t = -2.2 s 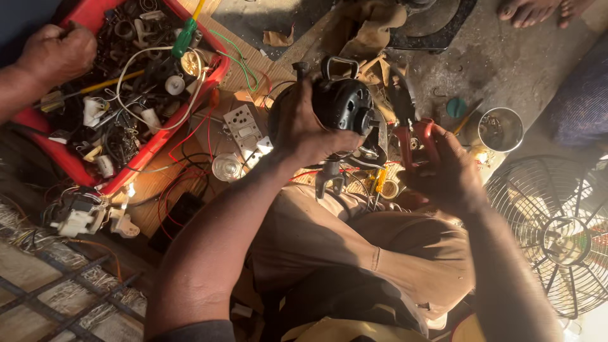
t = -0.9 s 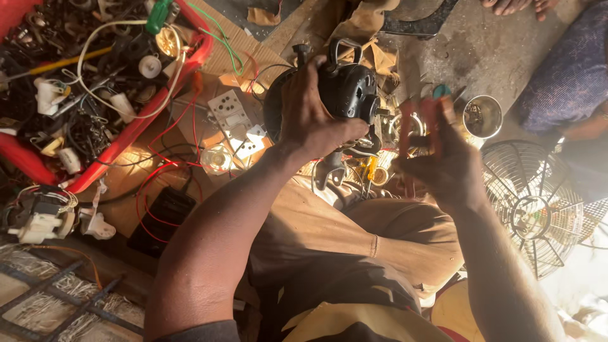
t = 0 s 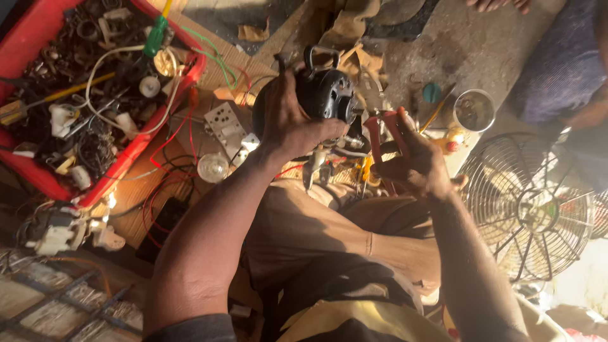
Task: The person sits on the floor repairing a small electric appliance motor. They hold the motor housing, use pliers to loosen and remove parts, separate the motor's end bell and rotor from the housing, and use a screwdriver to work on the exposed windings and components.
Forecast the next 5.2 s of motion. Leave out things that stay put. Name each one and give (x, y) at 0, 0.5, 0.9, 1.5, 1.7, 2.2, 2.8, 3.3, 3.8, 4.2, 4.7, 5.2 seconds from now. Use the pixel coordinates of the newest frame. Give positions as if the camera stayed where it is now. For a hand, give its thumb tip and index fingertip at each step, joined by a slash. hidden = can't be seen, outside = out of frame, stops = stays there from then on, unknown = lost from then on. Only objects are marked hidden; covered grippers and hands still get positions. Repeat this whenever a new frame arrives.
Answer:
black fan motor housing: (316, 97) (318, 96) (317, 95) (327, 79) (334, 80) (346, 96) (349, 102) (346, 98) (349, 97) (353, 99) stops
round vented motor end bell: (338, 99) (340, 98) (338, 97) (346, 99) (352, 102) (359, 111) (367, 109) (363, 105) (368, 105) stops
red-handled pliers: (382, 118) (418, 89) (413, 105) (375, 149) (412, 131) (415, 210) (412, 195) (407, 183) (427, 204) (400, 207) (401, 201) (398, 198)
left hand: (339, 130)/(302, 66) (342, 128)/(302, 63) (346, 125)/(307, 67) (365, 84)/(320, 61) (370, 99)/(323, 65) (378, 117)/(341, 67) (370, 135)/(351, 71) (369, 132)/(349, 70) (367, 135)/(354, 68) (363, 139)/(355, 67) (382, 123)/(363, 69) (369, 115)/(362, 69)
right hand: (378, 164)/(401, 105) (398, 141)/(435, 72) (390, 165)/(408, 110) (374, 193)/(398, 139) (385, 194)/(409, 136) (418, 251)/(408, 241) (427, 246)/(427, 238) (434, 236)/(423, 197) (452, 246)/(435, 215) (426, 248)/(407, 219) (444, 280)/(406, 233) (422, 279)/(402, 244)

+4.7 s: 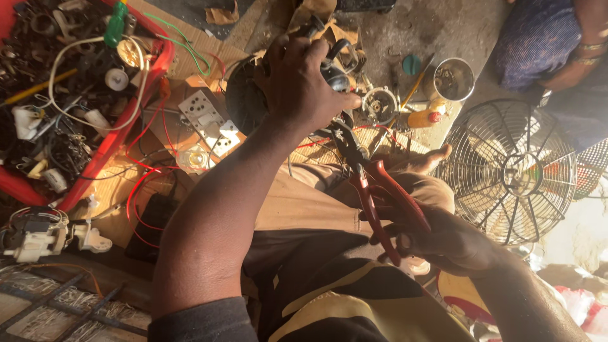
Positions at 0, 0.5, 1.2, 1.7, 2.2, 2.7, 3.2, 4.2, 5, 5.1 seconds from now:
left hand: (349, 100)/(325, 49) (337, 94)/(325, 49) (337, 89)/(326, 49) (331, 90)/(322, 48) (336, 88)/(324, 46) stops
right hand: (407, 241)/(375, 203) (394, 244)/(378, 215) (411, 244)/(392, 232) (402, 236)/(389, 227) (401, 241)/(399, 228) (409, 248)/(389, 235) (407, 250)/(392, 239) (395, 219)/(397, 199) (391, 244)/(376, 230) (397, 242)/(374, 215)

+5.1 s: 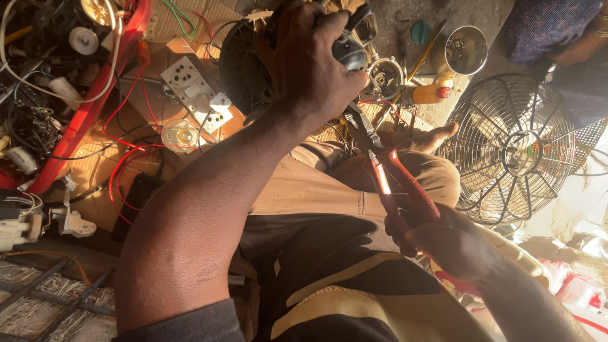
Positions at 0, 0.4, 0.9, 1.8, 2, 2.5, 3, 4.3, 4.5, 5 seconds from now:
black fan motor housing: (336, 53) (336, 54) (299, 24) (297, 30) (310, 25) (316, 32) (315, 25) (311, 26) (307, 31) (301, 30)
round vented motor end bell: (353, 59) (352, 59) (318, 26) (321, 34) (333, 25) (345, 29) (341, 18) (340, 26) (337, 31) (336, 29)
red-handled pliers: (381, 159) (380, 162) (458, 195) (412, 212) stops
small yellow-handled screwdriver: (354, 133) (354, 133) (354, 133) (354, 133) (370, 106) (442, 24) (370, 82) (277, 112) (268, 114) (267, 105)
left hand: (353, 66)/(343, 18) (352, 70)/(341, 21) (334, 41)/outside (326, 93)/outside (335, 77)/outside (346, 84)/outside (337, 73)/outside (308, 47)/outside (312, 48)/outside (304, 54)/outside
right hand: (414, 235)/(388, 205) (411, 236)/(399, 206) (446, 268)/(436, 248) (411, 102)/(399, 108) (371, 84)/(367, 77) (436, 45)/outside (370, 74)/(362, 64) (266, 163)/(263, 107) (256, 165)/(253, 114) (255, 163)/(251, 124)

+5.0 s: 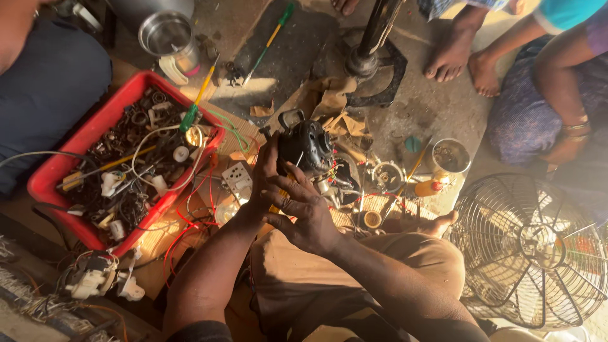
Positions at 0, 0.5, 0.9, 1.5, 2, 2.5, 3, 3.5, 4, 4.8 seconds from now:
black fan motor housing: (299, 147) (293, 144) (292, 144) (307, 141) (306, 140) (306, 140) (301, 138) (302, 125) stops
round vented motor end bell: (319, 146) (313, 143) (315, 144) (323, 145) (321, 141) (319, 140) (318, 138) (317, 127) (312, 128) (310, 123)
small yellow-handled screwdriver: (282, 193) (273, 187) (359, 141) (347, 136) (348, 132) (346, 104) (360, 82) (362, 150) (360, 157) (343, 165)
left hand: (302, 160)/(278, 123) (294, 158)/(270, 122) (291, 171)/(278, 112) (318, 107)/(309, 121) (311, 101)/(311, 112) (307, 101)/(311, 120) (305, 105)/(303, 126) (313, 83)/(308, 97) (316, 91)/(311, 96) (320, 86)/(313, 89)
right hand: (266, 221)/(265, 196) (259, 213)/(257, 194) (356, 163)/(361, 140) (326, 140)/(337, 146) (328, 140)/(333, 146) (345, 110)/(345, 90) (357, 88)/(378, 48) (363, 138)/(370, 135) (365, 151)/(371, 153) (347, 167)/(339, 168)

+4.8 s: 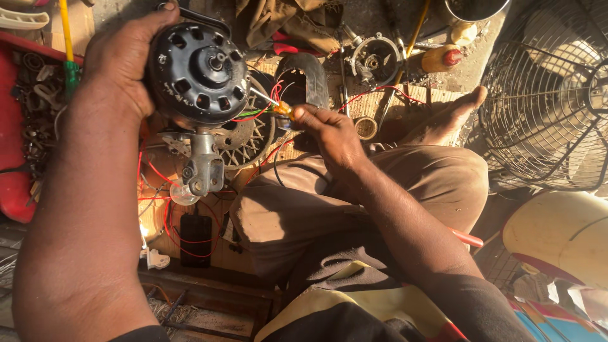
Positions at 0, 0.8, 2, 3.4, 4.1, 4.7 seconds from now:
black fan motor housing: (190, 78) (197, 84) (205, 111) (205, 96) (205, 80) (210, 72)
round vented motor end bell: (203, 71) (215, 78) (226, 108) (225, 89) (222, 73) (255, 42)
small yellow-handled screwdriver: (285, 110) (268, 140) (316, 151) stops
left hand: outside/(177, 4) (178, 0)/(182, 11) (167, 58)/(193, 71) (177, 64)/(194, 59) (167, 34)/(191, 20) (171, 36)/(198, 25)
right hand: (294, 108)/(287, 106) (270, 143)/(268, 142) (245, 122)/(237, 81) (225, 137)/(225, 52) (236, 120)/(208, 49) (250, 89)/(248, 12)

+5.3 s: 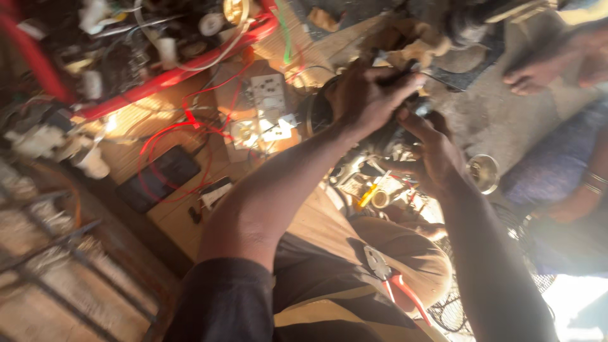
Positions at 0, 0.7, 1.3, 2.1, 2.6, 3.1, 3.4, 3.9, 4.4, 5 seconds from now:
black fan motor housing: (385, 112) (406, 89) (407, 86) (365, 125) (363, 123) stops
round vented motor end bell: (410, 122) (431, 119) (437, 126) (438, 186) (408, 201) (358, 222) (291, 222) stops
left hand: (423, 78)/(413, 75) (443, 54)/(429, 56) (441, 54)/(429, 53) (413, 82)/(408, 87) (408, 91)/(390, 91) (308, 167)/(309, 166) (254, 186)/(302, 196) (261, 187)/(305, 200) stops
right hand: (405, 118)/(413, 107) (430, 111)/(421, 110) (443, 113)/(429, 110) (490, 192)/(444, 161) (452, 208)/(423, 186) (405, 217)/(370, 203) (365, 205)/(360, 194) (385, 145)/(401, 130) (388, 142)/(399, 131) (385, 139)/(396, 131)

